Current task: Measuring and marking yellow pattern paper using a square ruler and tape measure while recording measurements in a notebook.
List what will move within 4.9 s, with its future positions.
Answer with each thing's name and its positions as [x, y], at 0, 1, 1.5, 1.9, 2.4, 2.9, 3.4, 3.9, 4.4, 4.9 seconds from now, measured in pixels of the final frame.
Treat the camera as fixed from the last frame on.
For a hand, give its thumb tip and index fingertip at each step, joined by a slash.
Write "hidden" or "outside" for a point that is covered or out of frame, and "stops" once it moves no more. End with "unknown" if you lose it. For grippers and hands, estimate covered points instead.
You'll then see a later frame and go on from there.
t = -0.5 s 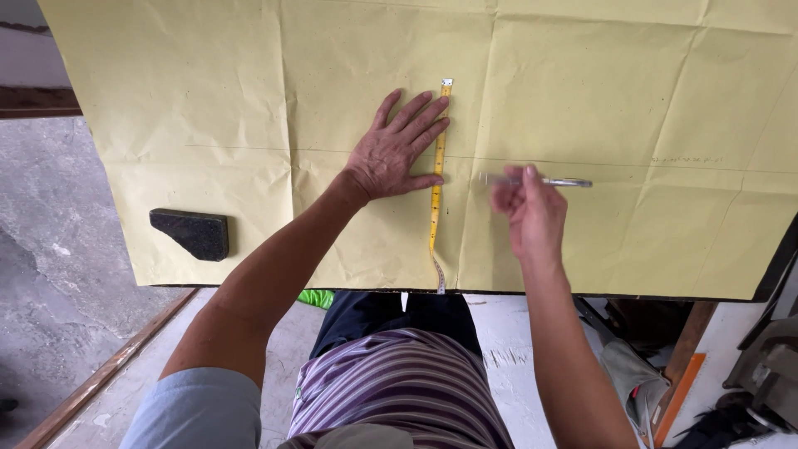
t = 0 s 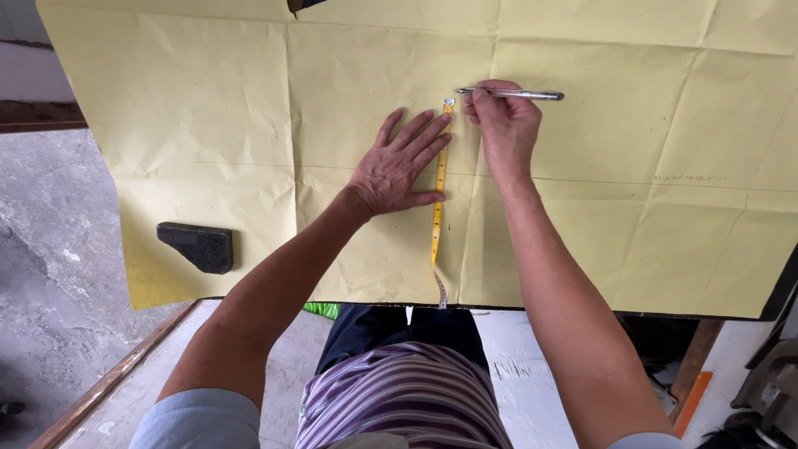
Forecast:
yellow tape measure: [439, 206] [437, 200] [440, 201] [438, 201] [437, 199] [440, 198] [432, 197] [305, 201] [197, 195] [214, 196]
silver pen: [511, 94] [516, 114] [516, 268] [491, 266] [474, 255] [474, 285] [418, 264] [334, 256] [219, 253] [232, 262]
left hand: [450, 196]/[450, 132] [442, 208]/[449, 130] [441, 221]/[452, 130] [439, 229]/[452, 129] [435, 228]/[450, 126] [434, 226]/[450, 126] [430, 227]/[437, 131] [305, 184]/[279, 135] [211, 174]/[193, 116] [212, 181]/[210, 127]
right hand: [479, 89]/[475, 86] [488, 103]/[486, 101] [491, 251]/[490, 249] [461, 251]/[466, 248] [451, 242]/[450, 238] [462, 260]/[457, 263] [422, 273]/[428, 271] [320, 274]/[323, 273] [196, 275]/[203, 274] [220, 280]/[224, 285]

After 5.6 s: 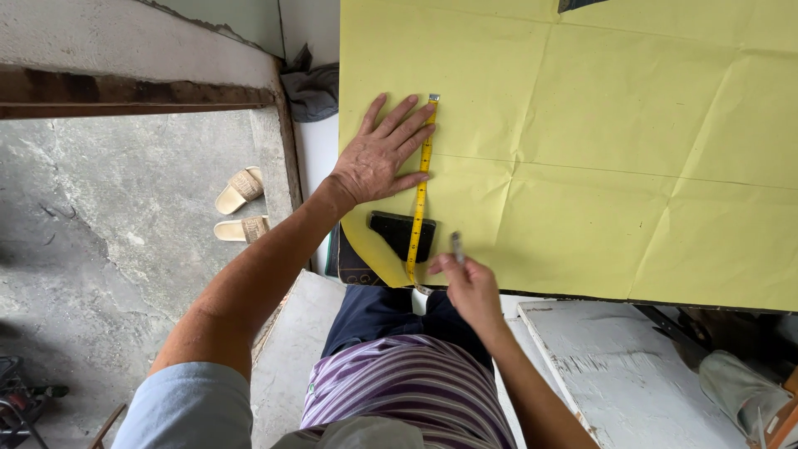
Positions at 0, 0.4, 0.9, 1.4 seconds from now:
silver pen: [459, 252] [510, 213] [448, 203] [446, 202]
right hand: [444, 256]/[432, 264] [507, 196]/[472, 201] [431, 186]/[423, 165] [425, 188]/[420, 168]

